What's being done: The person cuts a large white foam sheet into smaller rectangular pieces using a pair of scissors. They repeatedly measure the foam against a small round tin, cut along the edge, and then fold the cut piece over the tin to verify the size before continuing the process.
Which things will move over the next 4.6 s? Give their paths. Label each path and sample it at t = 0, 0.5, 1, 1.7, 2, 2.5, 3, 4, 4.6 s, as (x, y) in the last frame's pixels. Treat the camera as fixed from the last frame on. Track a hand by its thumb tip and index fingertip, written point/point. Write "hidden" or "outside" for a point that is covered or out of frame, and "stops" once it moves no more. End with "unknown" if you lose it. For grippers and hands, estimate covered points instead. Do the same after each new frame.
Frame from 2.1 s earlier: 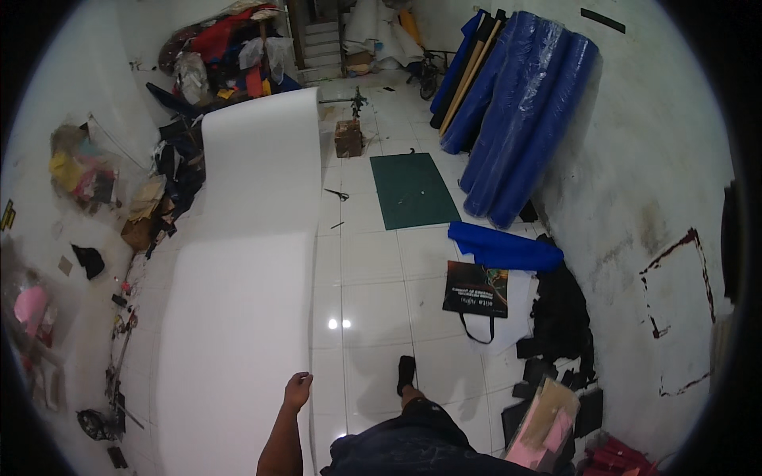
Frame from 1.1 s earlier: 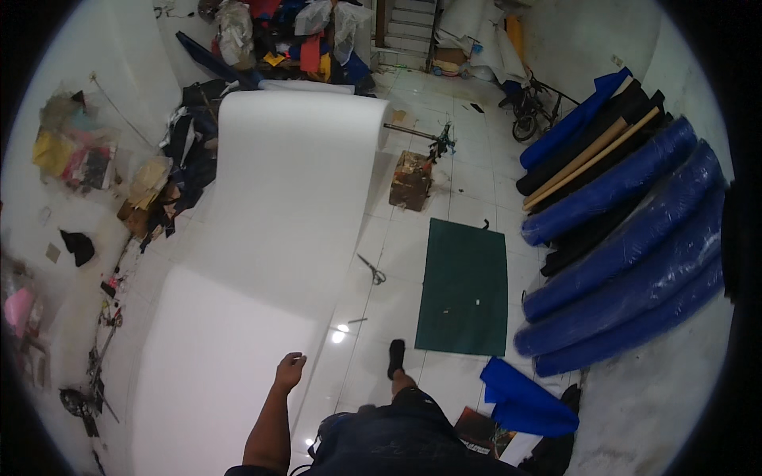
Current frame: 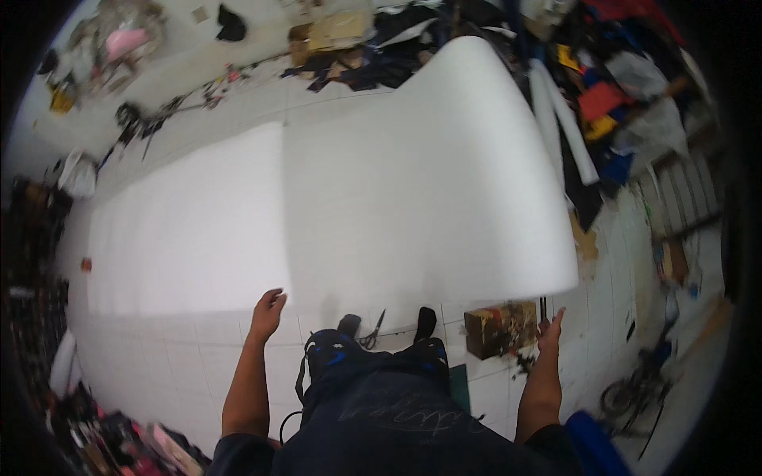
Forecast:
long white foam sheet on a roll: (357, 208) (362, 217) (341, 215) (334, 210) (313, 219) (294, 223) (294, 223) (294, 243) (283, 263)
left hand: (280, 303)/(277, 298) (349, 452)/(346, 457) (325, 414)/(318, 415) (339, 450)/(336, 451) (310, 459)/(309, 459) (274, 426)/(271, 422) (269, 440)/(276, 437) (242, 302)/(248, 304) (241, 304)/(246, 303)
right hand: (557, 307)/(547, 315) (553, 253)/(543, 256) (514, 242)/(524, 254) (490, 255)/(496, 263) (462, 276)/(471, 275) (314, 382)/(321, 367) (286, 422)/(297, 422) (287, 297)/(293, 293) (283, 305)/(293, 307)

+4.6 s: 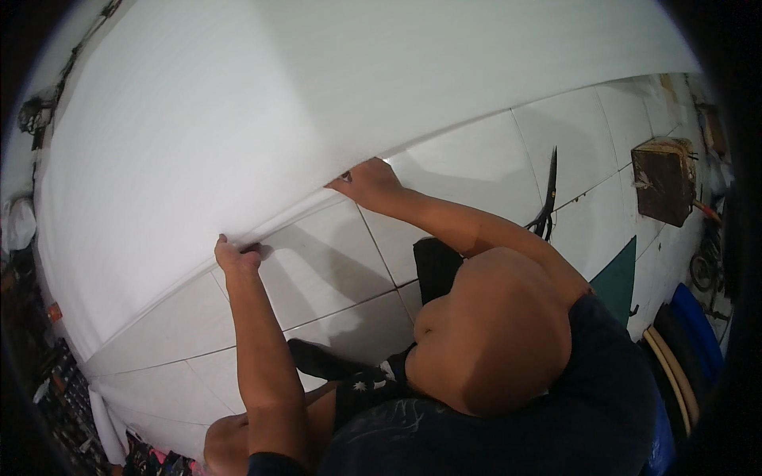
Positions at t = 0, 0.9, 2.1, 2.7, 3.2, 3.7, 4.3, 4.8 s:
black scissors: (549, 200) (549, 200) (549, 200) (549, 200) (549, 200) (549, 200) (547, 209) (491, 200)
long white foam sheet on a roll: (292, 101) (305, 97) (269, 112) (296, 68) stops
left hand: (222, 233)/(234, 226) (227, 235)/(235, 225) (249, 228)/(226, 253) (224, 207)/(192, 224) (274, 183)/(235, 172) (306, 187)/(293, 158) (317, 197)/(303, 162) (335, 202)/(323, 172)
right hand: (327, 187)/(351, 187) (339, 187)/(347, 184) (366, 175)/(379, 191) (344, 205)/(324, 184) (297, 189)/(285, 153) (310, 169)/(298, 139) (528, 243)/(545, 234) (482, 248)/(486, 237)

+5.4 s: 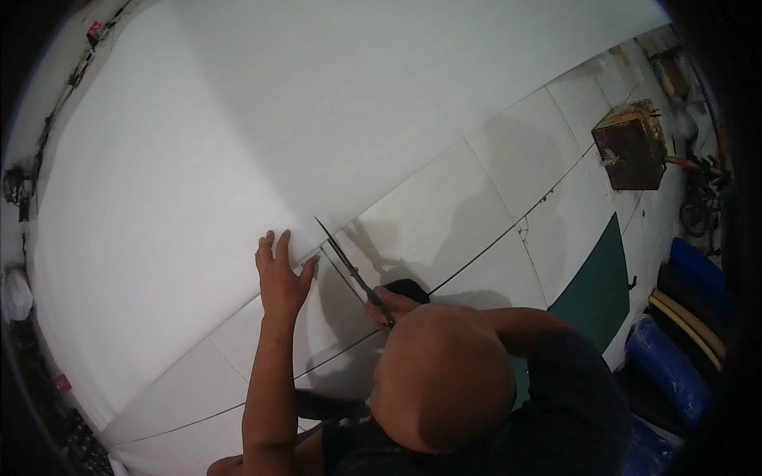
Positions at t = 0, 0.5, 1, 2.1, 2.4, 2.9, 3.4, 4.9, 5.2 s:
black scissors: (352, 271) (332, 266) (316, 249) (241, 161) (228, 147) (201, 100) (187, 64) stops
left hand: (308, 261)/(286, 232) (309, 257)/(292, 239) (307, 258)/(303, 250) (309, 260)/(299, 248) (315, 263)/(304, 252) (321, 270)/(303, 247) (324, 275)/(307, 253) (182, 120)/(162, 122) (175, 103)/(159, 106)
right hand: (364, 317)/(370, 306) (344, 311)/(359, 302) (335, 286)/(351, 284) (261, 191)/(292, 207) (246, 172)/(276, 191) (224, 128)/(250, 148) (201, 93)/(224, 108) (209, 108)/(227, 117) (209, 104)/(230, 114)

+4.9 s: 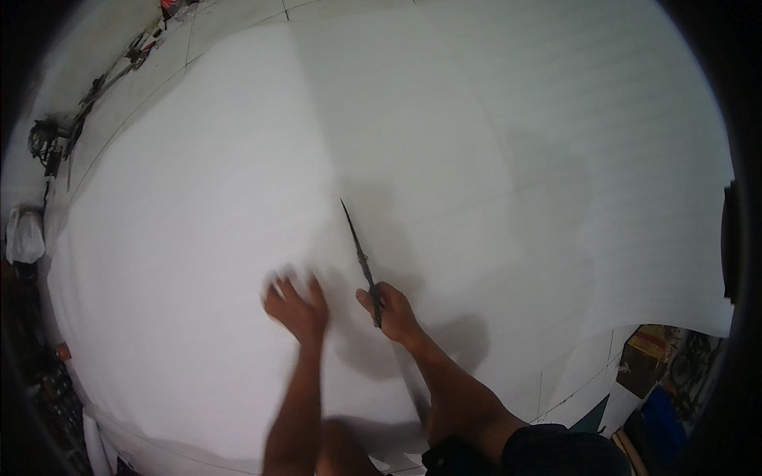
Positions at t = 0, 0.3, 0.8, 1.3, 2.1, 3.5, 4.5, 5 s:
black scissors: (362, 259) (360, 256) (330, 176) (295, 107) (295, 40) (528, 410) (513, 429) (513, 429)
long white foam sheet on a roll: (381, 226) (381, 226) (381, 226) (381, 226) (381, 226) (381, 226) (587, 174) hidden
left hand: (311, 278)/(280, 264) (293, 227)/(266, 213) (299, 235)/(271, 219) (302, 242)/(274, 224) (302, 239)/(273, 221) (282, 468)/(258, 453) outside outside
right hand: (357, 292)/(373, 306) (355, 285)/(374, 297) (332, 213)/(354, 232) (307, 137)/(326, 160) (296, 44)/(309, 66) (495, 405)/(495, 399) (537, 334)/(537, 331) unknown

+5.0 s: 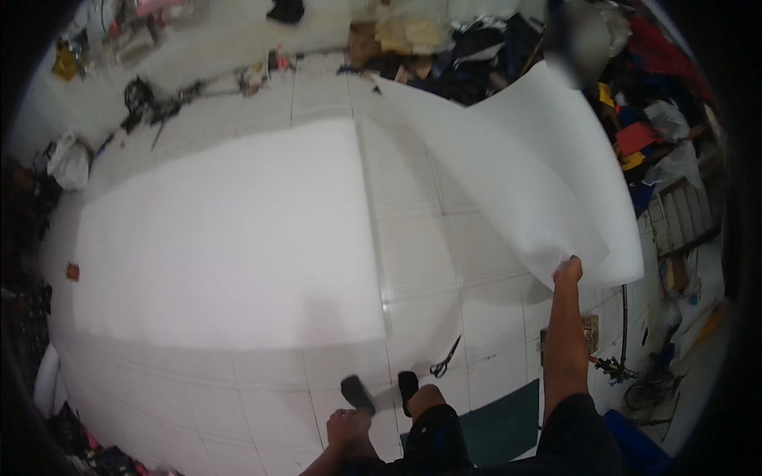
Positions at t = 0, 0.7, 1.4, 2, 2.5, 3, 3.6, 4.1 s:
long white foam sheet on a roll: (530, 173) (496, 172) (436, 147) (268, 128) (156, 221) (91, 229) (45, 272) (47, 261)
left hand: (364, 421)/(350, 412) (357, 321)/(349, 259) (131, 446)/(134, 449) outside (89, 452)/(91, 454) (82, 422)/(86, 425) unknown
right hand: (567, 250)/(561, 251) (410, 355)/(393, 317) (290, 187)/(298, 185) (150, 181)/(161, 180) (79, 218)/(88, 216) (61, 236)/(66, 234) (39, 267)/(42, 266) (43, 276)/(46, 276)

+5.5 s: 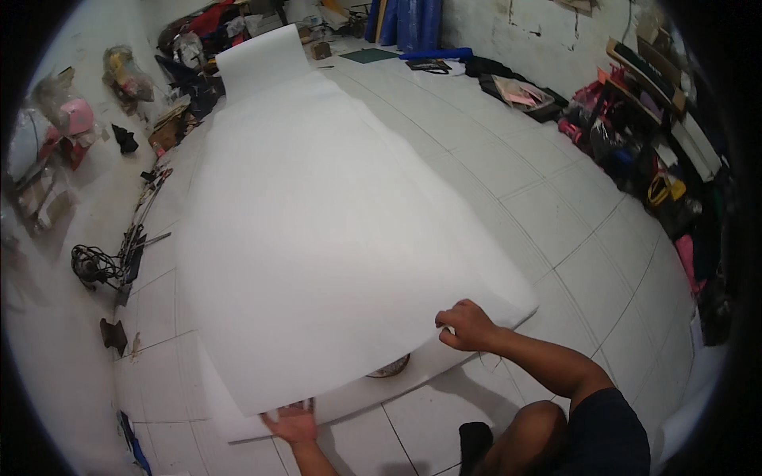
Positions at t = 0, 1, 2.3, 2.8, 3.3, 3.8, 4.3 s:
long white foam sheet on a roll: (327, 232) (335, 273) (353, 311) (367, 288) (369, 284) (384, 275) (387, 274)
small round orange tin: (388, 368) (388, 368) (428, 420) (423, 413) stops
left hand: (256, 411)/(277, 387) (291, 391)/(293, 388) (304, 394)/(310, 410) (306, 397)/(307, 413) (305, 398)/(302, 413) (301, 401)/(293, 412) (309, 404)/(303, 407)
right hand: (445, 332)/(445, 325) (417, 368)/(423, 358) (426, 429)/(436, 418) (472, 426)/(462, 402) (513, 437)/(494, 413) (517, 295)/(535, 288) (522, 292)/(534, 289)

